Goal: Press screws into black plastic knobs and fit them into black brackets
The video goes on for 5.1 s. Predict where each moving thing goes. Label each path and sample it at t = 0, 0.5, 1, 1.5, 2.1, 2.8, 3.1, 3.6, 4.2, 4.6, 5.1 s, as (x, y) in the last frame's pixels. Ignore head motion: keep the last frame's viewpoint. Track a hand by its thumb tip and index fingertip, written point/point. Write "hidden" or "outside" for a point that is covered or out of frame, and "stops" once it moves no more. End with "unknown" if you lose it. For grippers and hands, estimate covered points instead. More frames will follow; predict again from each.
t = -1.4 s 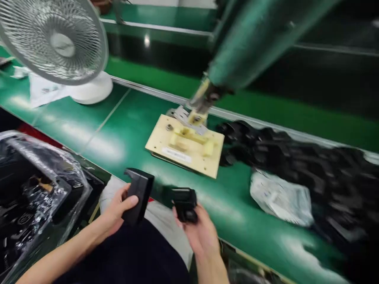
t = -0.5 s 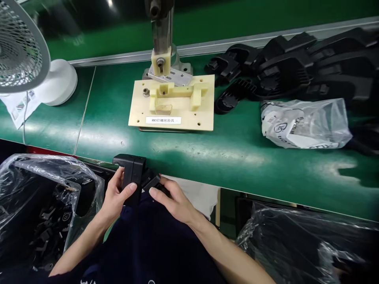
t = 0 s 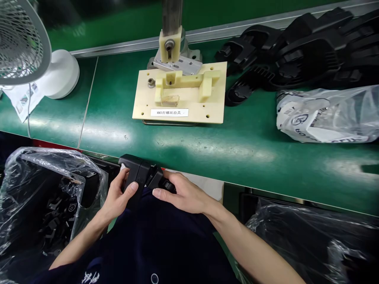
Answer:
black rectangular plastic housing: (135, 178) (134, 174) (143, 176) (135, 177) (131, 179) (132, 175) (145, 170) (153, 178) (164, 187) (164, 181) (355, 95)
black bracket with fitted knob: (160, 181) (158, 178) (165, 182) (156, 181) (154, 190) (158, 169) (170, 158) (177, 157) (169, 156) (170, 152) outside
left hand: (137, 180)/(136, 172) (139, 182)/(137, 170) (141, 181)/(137, 164) (138, 177)/(144, 167) (135, 182)/(137, 178) (130, 169)/(138, 165) (139, 163)/(145, 158) (121, 166)/(122, 149) (147, 158)/(154, 160) (148, 155)/(152, 162) (120, 106)/(121, 108)
right hand: (151, 188)/(149, 179) (151, 189)/(150, 178) (155, 191)/(151, 171) (153, 187)/(150, 173) (142, 204)/(141, 177) (149, 178)/(157, 149) (143, 192)/(146, 169) (158, 198)/(156, 168) (168, 200)/(169, 170) (171, 201)/(174, 167) outside/(366, 83)

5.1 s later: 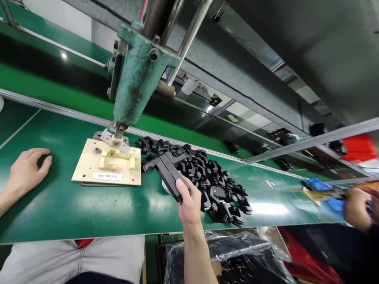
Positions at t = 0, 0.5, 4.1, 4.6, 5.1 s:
black rectangular plastic housing: (169, 175) (168, 138) hidden hidden hidden
black bracket with fitted knob: (176, 156) (171, 128) hidden hidden hidden
left hand: (53, 154)/(52, 156) (61, 152)/(61, 143) outside unknown
right hand: (177, 178)/(171, 171) (175, 133)/(175, 143) unknown

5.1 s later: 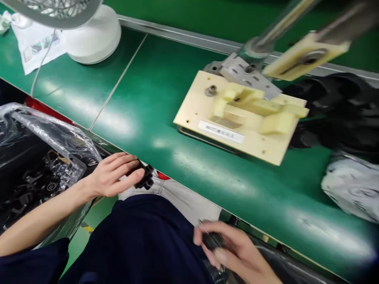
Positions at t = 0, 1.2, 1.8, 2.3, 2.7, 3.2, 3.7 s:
black curved plastic bracket: (142, 174) (164, 160) (166, 183) (171, 195) (243, 175) (222, 106) (233, 110)
black knob with metal stud: (212, 241) (189, 211) (180, 215) (183, 203) (195, 176) (209, 143) (222, 111)
left hand: (132, 175)/(140, 175) (189, 159)/(188, 159) (192, 200)/(196, 192) (202, 218)/(203, 201) (191, 202)/(193, 187) (172, 192)/(173, 182) (173, 159)/(176, 153)
right hand: (214, 249)/(197, 224) (222, 237)/(223, 215) (220, 245)/(218, 224) (229, 237)/(228, 205) (327, 197)/(301, 165) (244, 114)/(238, 97) (280, 127)/(279, 104)

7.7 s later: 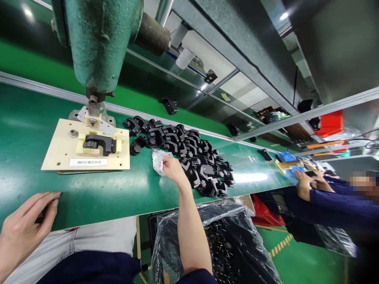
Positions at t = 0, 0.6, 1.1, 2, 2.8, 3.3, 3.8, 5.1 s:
small metal fastener: hidden hidden hidden (73, 214) (76, 215) (79, 210) (81, 209) (93, 120)
right hand: (163, 166)/(163, 168) (166, 159)/(164, 160) (155, 173)/(153, 174) (77, 211)/(64, 212) (83, 214)/(74, 224) (83, 207)/(81, 216) (87, 201)/(84, 209) (98, 120)/(93, 120)

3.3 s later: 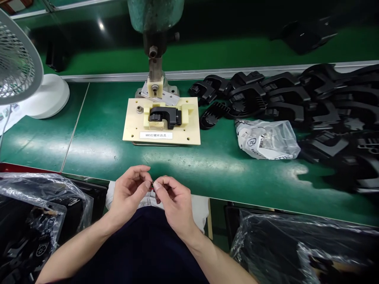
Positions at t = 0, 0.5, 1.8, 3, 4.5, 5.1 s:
small metal fastener: (152, 183) (153, 183) (154, 98) (154, 95) hidden hidden
left hand: (150, 180)/(149, 169) (150, 176)/(150, 166) (158, 94)/(147, 73) (151, 94)/(146, 66) (150, 107)/(144, 78) (115, 124)/(115, 111)
right hand: (155, 182)/(154, 189) (157, 177)/(156, 184) (159, 97)/(155, 100) (160, 93)/(157, 103) unknown

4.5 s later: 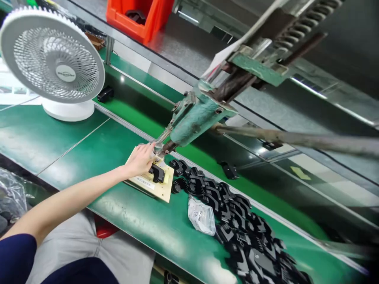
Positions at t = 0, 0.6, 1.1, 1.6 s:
black curved plastic bracket: (157, 172) (157, 172) (155, 172) (159, 179)
left hand: (149, 159)/(155, 143) (118, 154)/(122, 145) (114, 157)/(115, 151) (113, 156)/(115, 150)

